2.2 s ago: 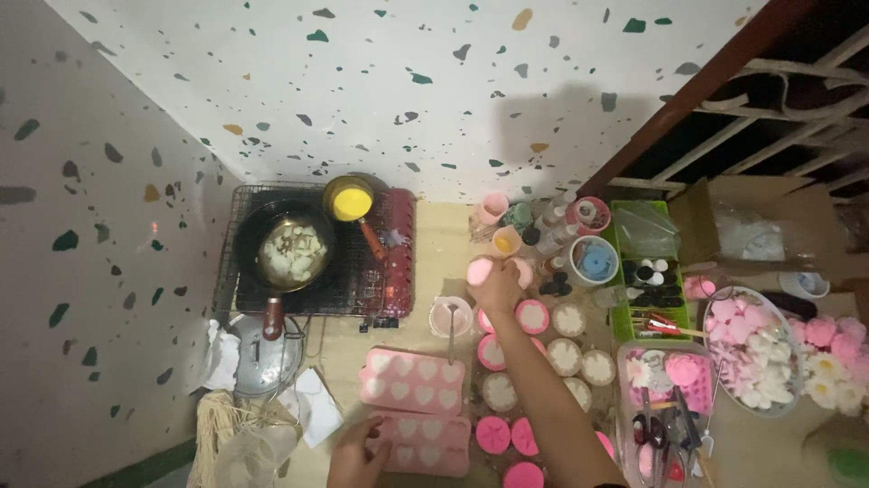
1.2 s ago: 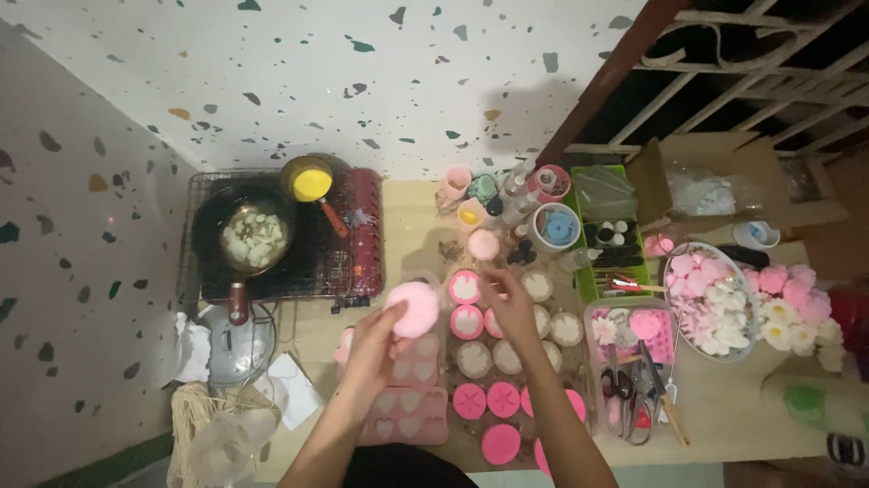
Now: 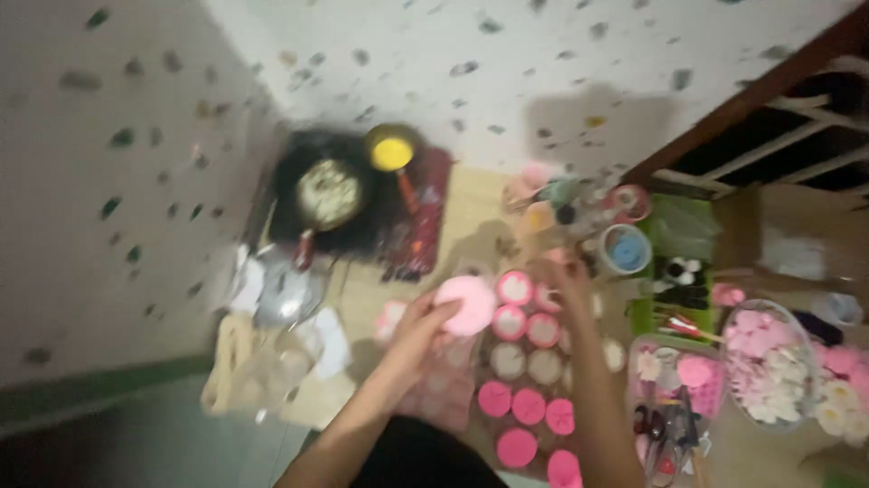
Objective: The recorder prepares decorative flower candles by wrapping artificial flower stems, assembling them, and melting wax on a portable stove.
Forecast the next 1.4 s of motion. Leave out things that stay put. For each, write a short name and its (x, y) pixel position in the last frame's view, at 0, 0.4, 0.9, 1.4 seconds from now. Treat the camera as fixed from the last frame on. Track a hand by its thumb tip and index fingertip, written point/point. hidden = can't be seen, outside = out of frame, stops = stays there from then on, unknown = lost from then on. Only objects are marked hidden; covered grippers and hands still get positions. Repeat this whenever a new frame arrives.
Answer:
light pink round silicone mold: (466, 305) (414, 396) (333, 409) (322, 412)
peach-pink round silicone mold: (553, 263) (501, 328) (350, 375) (347, 384)
left hand: (453, 304)/(459, 291) (405, 395)/(413, 384) (329, 409)/(328, 397) (324, 415)/(307, 407)
right hand: (553, 261)/(562, 260) (496, 349)/(497, 311) (357, 397)/(342, 355) (370, 387)/(366, 352)

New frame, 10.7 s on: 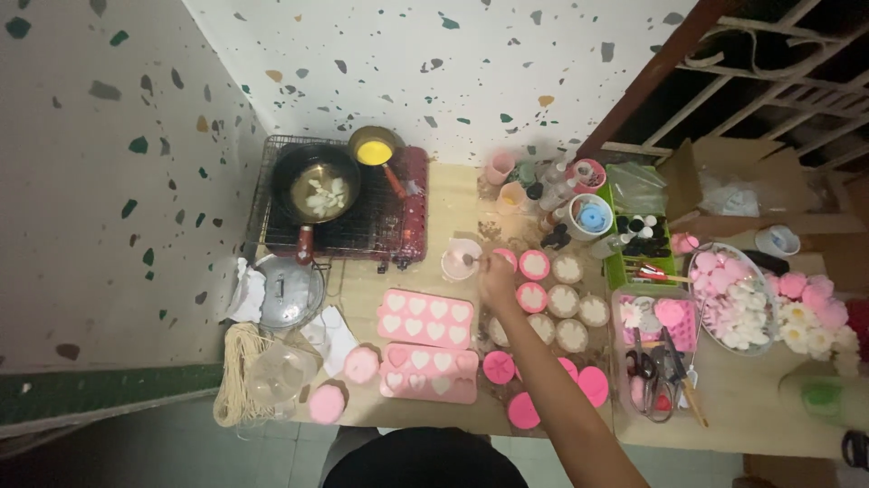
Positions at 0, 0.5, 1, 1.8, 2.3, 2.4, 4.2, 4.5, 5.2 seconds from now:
translucent plastic measuring cup: (460, 259) (460, 259) (460, 259) (474, 258) (473, 231) (473, 231) (473, 231) (473, 231) hidden
right hand: (481, 259)/(479, 260) (490, 257)/(483, 262) (477, 266)/(474, 262) (496, 268)/(488, 271) (484, 287)/(489, 277) (471, 297)/(472, 306) outside (736, 476)/(698, 457) (866, 453)/outside

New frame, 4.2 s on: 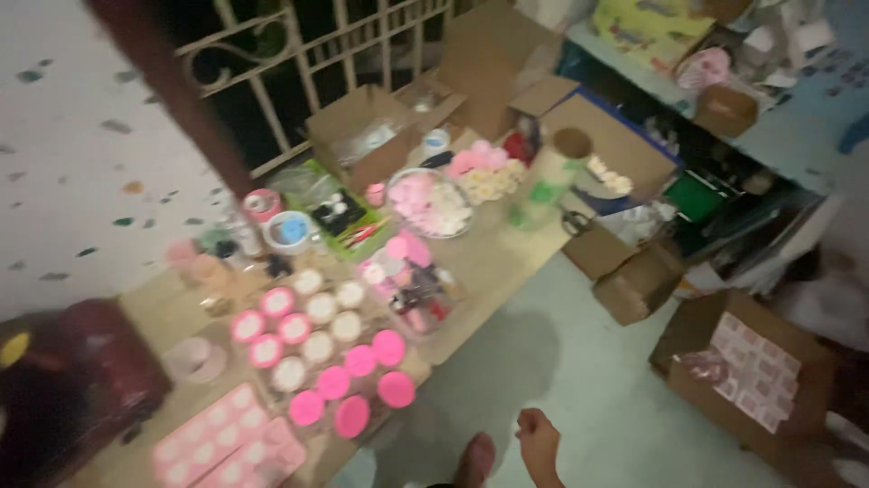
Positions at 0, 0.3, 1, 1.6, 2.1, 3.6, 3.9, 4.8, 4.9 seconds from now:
roll of plastic wrap with green print: (549, 180) (549, 180) (549, 180) (513, 225) (552, 252) (553, 254) (553, 253) (595, 169) (609, 154)
left hand: (328, 472)/(315, 461) (474, 335)/(461, 322) (530, 178)/(531, 191) (491, 202)/(487, 194) (482, 232)/(486, 238) (501, 230)/(495, 227) (498, 221)/(494, 221) (585, 211)/(566, 199) (573, 195)/(565, 187)
right hand: (520, 414)/(519, 408) (542, 336)/(523, 342) (583, 246)/(587, 233) (553, 242)/(542, 250) (611, 257)/(598, 265) (608, 256)/(601, 268) (606, 253)/(595, 263) (575, 149)/(573, 132) (623, 109)/(617, 80)

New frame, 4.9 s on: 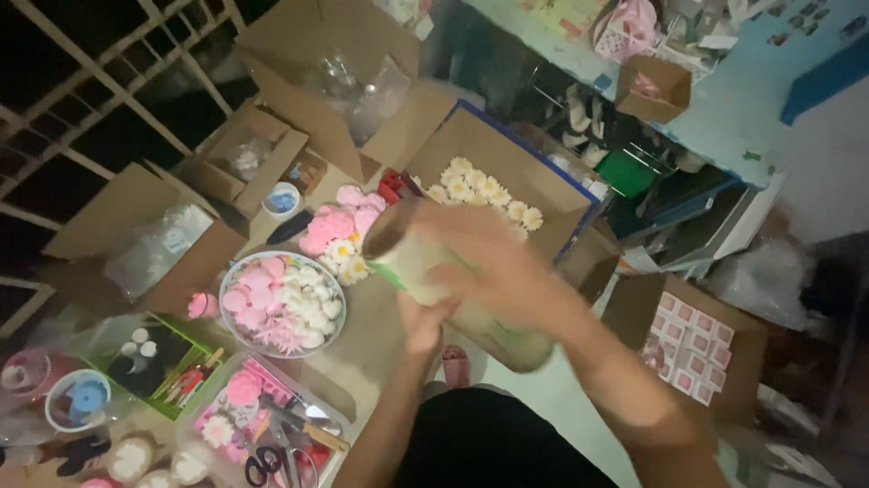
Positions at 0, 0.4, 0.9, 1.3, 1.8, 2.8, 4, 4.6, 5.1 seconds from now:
roll of plastic wrap with green print: (459, 287) (476, 301) (449, 324) (445, 324) (446, 292) (460, 298) (482, 302) (434, 351) (423, 354)
left hand: (445, 295)/(441, 270) (423, 308)/(433, 276) (412, 310)/(422, 304) (395, 324)/(421, 315) (414, 325)/(404, 305) (422, 301)/(419, 297) (432, 301)/(431, 292) (415, 324)/(412, 323) (407, 319)/(407, 317)
right hand: (439, 279)/(427, 229) (607, 322)/(571, 321) (529, 328)/(526, 313) (499, 326)/(517, 299) (473, 297)/(498, 246) (497, 306)/(525, 250) unknown

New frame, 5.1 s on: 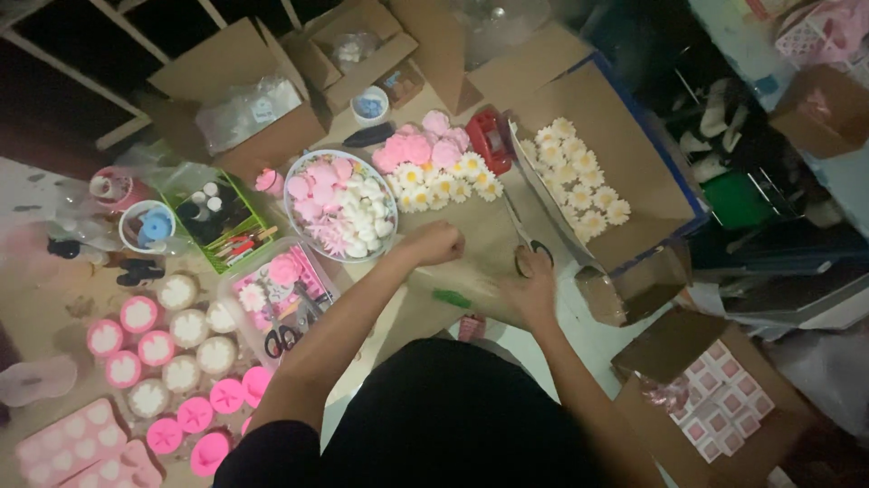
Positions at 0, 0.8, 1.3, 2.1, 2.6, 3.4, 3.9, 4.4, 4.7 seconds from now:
roll of plastic wrap with green print: (464, 290) (464, 278) (462, 277) (475, 278) (476, 288) (475, 273) (466, 272) (465, 277) (475, 275)
white daisy with yellow center: hidden hidden hidden hidden hidden (455, 193) (455, 193) (439, 206) (425, 269)
left hand: (456, 253)/(456, 251) (422, 249)/(421, 247) (406, 247)/(403, 246) (404, 267)/(408, 265) (414, 283)/(413, 280) (416, 263)/(417, 261) (419, 263)/(421, 260) (417, 261)/(419, 258) (419, 256)/(422, 248)
right hand: (505, 277)/(523, 253) (470, 259)/(468, 253) (476, 259)/(474, 253) (536, 267)/(563, 260) (529, 247)/(526, 248) (463, 181)/(475, 182) (446, 170)/(471, 161) (440, 200)/(441, 186) (431, 259)/(414, 253)

